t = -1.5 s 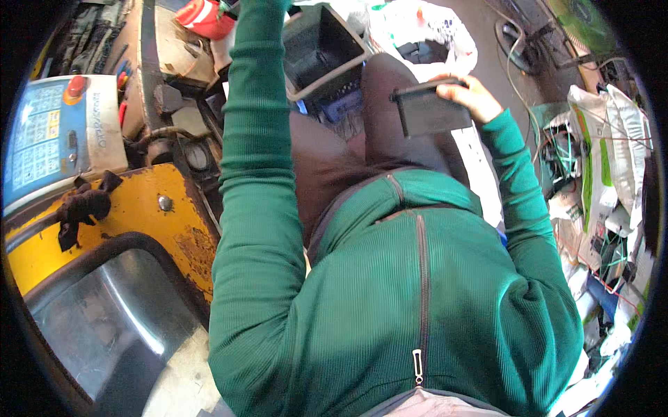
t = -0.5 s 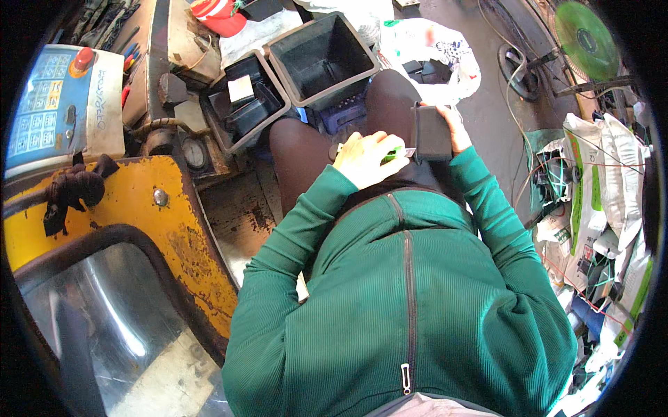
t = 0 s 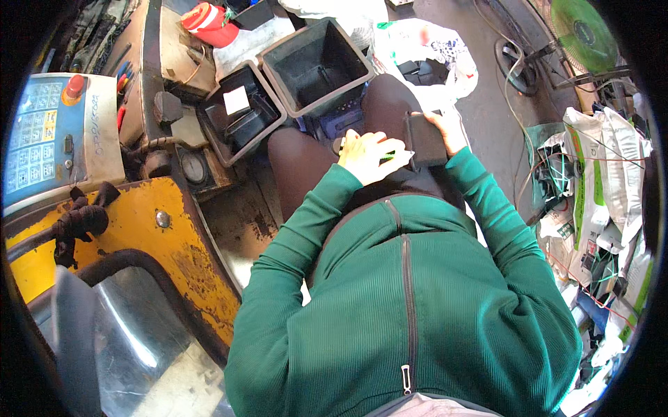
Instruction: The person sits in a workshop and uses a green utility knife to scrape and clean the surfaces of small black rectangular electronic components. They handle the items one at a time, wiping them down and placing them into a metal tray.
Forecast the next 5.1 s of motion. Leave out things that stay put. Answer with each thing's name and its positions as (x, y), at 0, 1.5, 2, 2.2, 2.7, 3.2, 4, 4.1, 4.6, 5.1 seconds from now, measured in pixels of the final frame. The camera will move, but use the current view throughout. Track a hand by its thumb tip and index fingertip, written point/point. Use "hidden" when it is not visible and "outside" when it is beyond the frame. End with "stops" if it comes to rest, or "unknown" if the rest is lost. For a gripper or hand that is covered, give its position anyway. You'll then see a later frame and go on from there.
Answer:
green utility knife: (389, 156) (229, 109) (310, 136) (340, 151) (346, 132) (406, 136) (337, 152) (330, 154) (297, 162) (296, 162)
black rectangular plastic case: (427, 140) (317, 76) stops
black rectangular plastic case: (237, 102) (243, 99) (358, 99) (393, 106) (414, 98) (413, 113) (419, 109) (426, 78) (432, 71) (432, 71)
left hand: (402, 161)/(396, 153) (238, 108)/(239, 110) (327, 127)/(321, 119) (355, 135)/(357, 128) (361, 129)/(342, 112) (419, 135)/(404, 128) (335, 102)/(330, 110) (321, 106)/(318, 114) (285, 130)/(297, 134) (284, 133)/(295, 136)
right hand: (428, 114)/(423, 108) (385, 109)/(376, 107) (401, 75)/(367, 90) (425, 90)/(398, 89) (417, 121)/(421, 86) (411, 130)/(421, 100) (427, 108)/(436, 95) (432, 81)/(441, 71) (461, 197)/(460, 186) (470, 242)/(467, 230)

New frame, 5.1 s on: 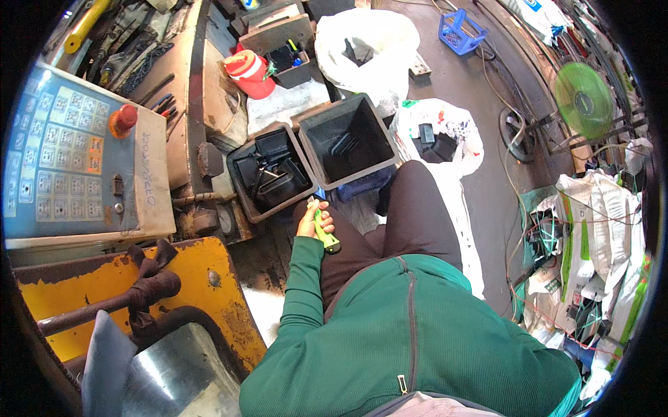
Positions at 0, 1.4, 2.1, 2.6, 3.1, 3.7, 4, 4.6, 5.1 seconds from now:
green utility knife: (323, 229) (285, 141) (257, 147) (274, 190) (293, 152) (298, 140) (273, 115) (282, 114) (282, 114)
left hand: (314, 202)/(324, 206) (292, 145)/(284, 138) (261, 148)/(256, 143) (271, 173)/(271, 173) (299, 159)/(290, 146) (305, 145)/(292, 142) (279, 118)/(270, 117) (264, 82)/(259, 95) (236, 88)/(240, 85)
right hand: (464, 306)/(462, 295) (475, 279)/(473, 272) (468, 252)/(461, 244) (395, 239)/(398, 239) (377, 210)/(385, 210) (402, 173)/(400, 177) stops

